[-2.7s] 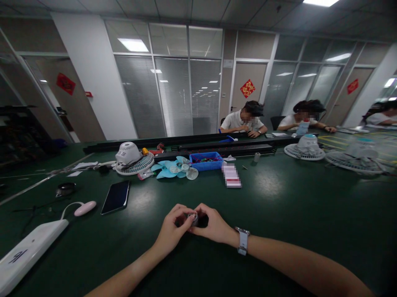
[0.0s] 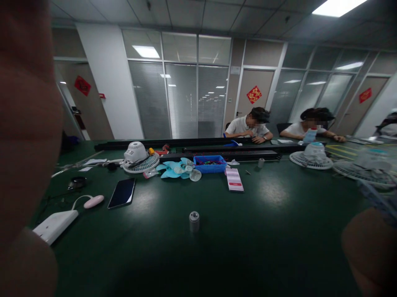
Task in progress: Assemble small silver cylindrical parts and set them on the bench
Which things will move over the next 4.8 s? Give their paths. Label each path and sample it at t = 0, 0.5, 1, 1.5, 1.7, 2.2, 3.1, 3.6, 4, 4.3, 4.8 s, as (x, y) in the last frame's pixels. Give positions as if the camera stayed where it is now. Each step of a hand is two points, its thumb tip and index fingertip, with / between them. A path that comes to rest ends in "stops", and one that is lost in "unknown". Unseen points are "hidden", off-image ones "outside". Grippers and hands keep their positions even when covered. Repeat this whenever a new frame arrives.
silver metal cylinder: (194, 221) (194, 221) (194, 221) (195, 217) (202, 213) (227, 201) (252, 183) stops

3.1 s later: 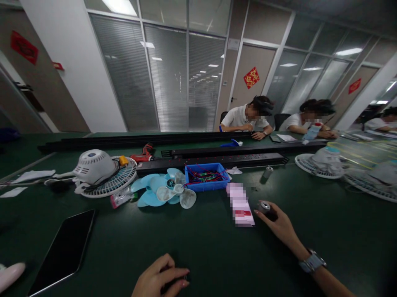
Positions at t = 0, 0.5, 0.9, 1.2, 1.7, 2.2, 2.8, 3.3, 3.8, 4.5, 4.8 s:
silver metal cylinder: (262, 208) (261, 209) (261, 209) (261, 209) (261, 209) (261, 209) (261, 209) (261, 209) (262, 208) (195, 283) (196, 284)
left hand: (186, 282)/(190, 273) (171, 261)/(180, 253) unknown

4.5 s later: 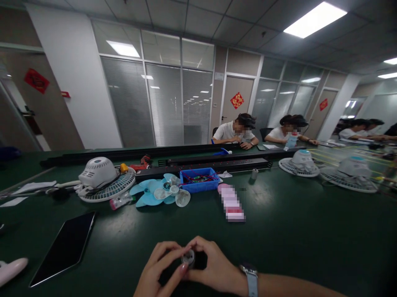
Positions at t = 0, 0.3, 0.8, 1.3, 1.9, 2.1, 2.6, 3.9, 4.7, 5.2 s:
silver metal cylinder: (188, 260) (190, 260) (208, 239) (259, 203) (258, 206) (258, 206) (258, 206) (258, 202) (188, 272) (187, 273)
tiny dark metal ring: hidden hidden hidden hidden (175, 272) (175, 272) (202, 238) hidden hidden hidden
left hand: (182, 268)/(190, 250) (185, 255)/(189, 251) (178, 272)/(179, 270) (173, 267)/(177, 248) (157, 256)/(162, 261) (159, 256)/(164, 259) (158, 258)/(164, 259) (161, 261)/(167, 259) (181, 274)/(188, 260) (171, 277)/(176, 273)
right hand: (182, 286)/(184, 256) (182, 287)/(186, 260) (203, 249)/(205, 235) (254, 204)/(259, 200) (177, 289)/(175, 256) (177, 283)/(174, 263) (204, 238)/(201, 232) (254, 203)/(258, 197) (184, 293)/(177, 264) (183, 296)/(179, 265)

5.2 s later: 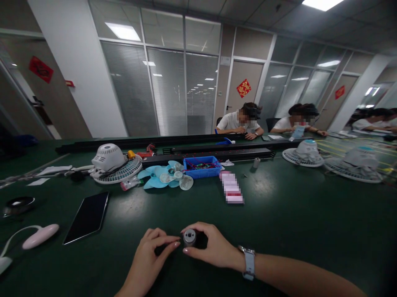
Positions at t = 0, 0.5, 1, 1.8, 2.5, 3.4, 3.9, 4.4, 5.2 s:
silver metal cylinder: (189, 238) (222, 205) (260, 190) (258, 191) (258, 191) (258, 191) (256, 188) (191, 244) (190, 246)
tiny dark metal ring: hidden hidden (180, 245) (175, 250) (257, 183) hidden hidden hidden (182, 243)
left hand: (176, 242)/(180, 240) (178, 242)/(182, 233) (166, 235)/(164, 252) (166, 237)/(158, 252) (167, 238)/(158, 253) (167, 237)/(161, 254) (167, 236)/(162, 255) (187, 247)/(192, 240) (180, 247)/(183, 242)
right hand: (186, 254)/(182, 233) (218, 211)/(217, 199) (256, 189)/(260, 185) (174, 258)/(174, 246) (258, 183)/(258, 184) (261, 184)/(261, 184) (249, 188)/(253, 183) (182, 266)/(181, 246) (184, 267)/(182, 241)

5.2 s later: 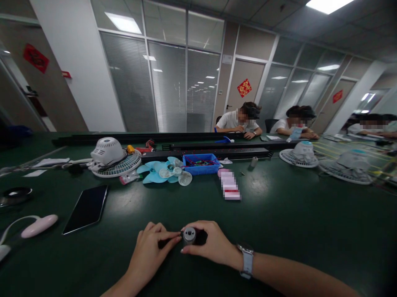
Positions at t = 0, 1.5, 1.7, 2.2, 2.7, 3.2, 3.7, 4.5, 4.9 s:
silver metal cylinder: (189, 237) (257, 191) (257, 191) (257, 191) (261, 190) (210, 222) (183, 238) (227, 199) (258, 189)
tiny dark metal ring: (181, 235) (175, 241) (185, 229) hidden hidden hidden hidden hidden (178, 232)
left hand: (178, 238)/(181, 235) (168, 226)/(173, 223) (169, 226)/(173, 222) (169, 226)/(172, 223) (170, 228)/(173, 222) (173, 228)/(173, 220) (183, 233)/(188, 227) (178, 236)/(181, 230) (171, 224)/(177, 215)
right hand: (183, 256)/(181, 233) (173, 249)/(174, 239) (187, 230)/(186, 225) (259, 182)/(257, 182) (253, 189)/(255, 182) (202, 230)/(200, 213) (175, 256)/(175, 233) (223, 205)/(223, 195) (255, 189)/(260, 183)

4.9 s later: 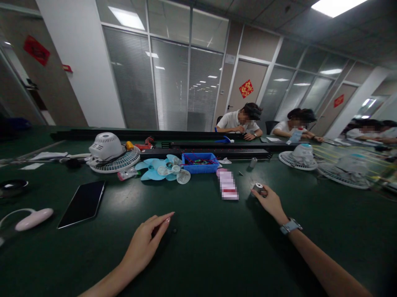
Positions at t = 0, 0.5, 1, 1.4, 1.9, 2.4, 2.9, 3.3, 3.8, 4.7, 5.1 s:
silver metal cylinder: (257, 190) (257, 191) (257, 191) (257, 191) (257, 191) (244, 191) (184, 229) (185, 228) (187, 225) (255, 189) (255, 189)
tiny dark metal ring: (175, 229) (175, 229) (214, 199) (258, 184) hidden hidden hidden hidden hidden (175, 230) (173, 232)
left hand: (168, 223)/(174, 213) (157, 223)/(157, 238) (159, 226)/(152, 242) (159, 226)/(152, 241) (161, 227)/(155, 242) (162, 230)/(155, 245) (176, 232)/(183, 222) (180, 222)/(185, 219) (174, 233)/(178, 227) (161, 219)/(167, 219) (162, 220)/(167, 221)
right hand: (254, 190)/(258, 184) (173, 248)/(171, 228) (216, 201)/(214, 198) (261, 185)/(261, 185) (260, 185)/(258, 185) (240, 195)/(241, 186) (178, 245)/(177, 224) (178, 247)/(179, 226) (183, 237)/(182, 219) (209, 212)/(208, 198) (173, 238)/(173, 230)

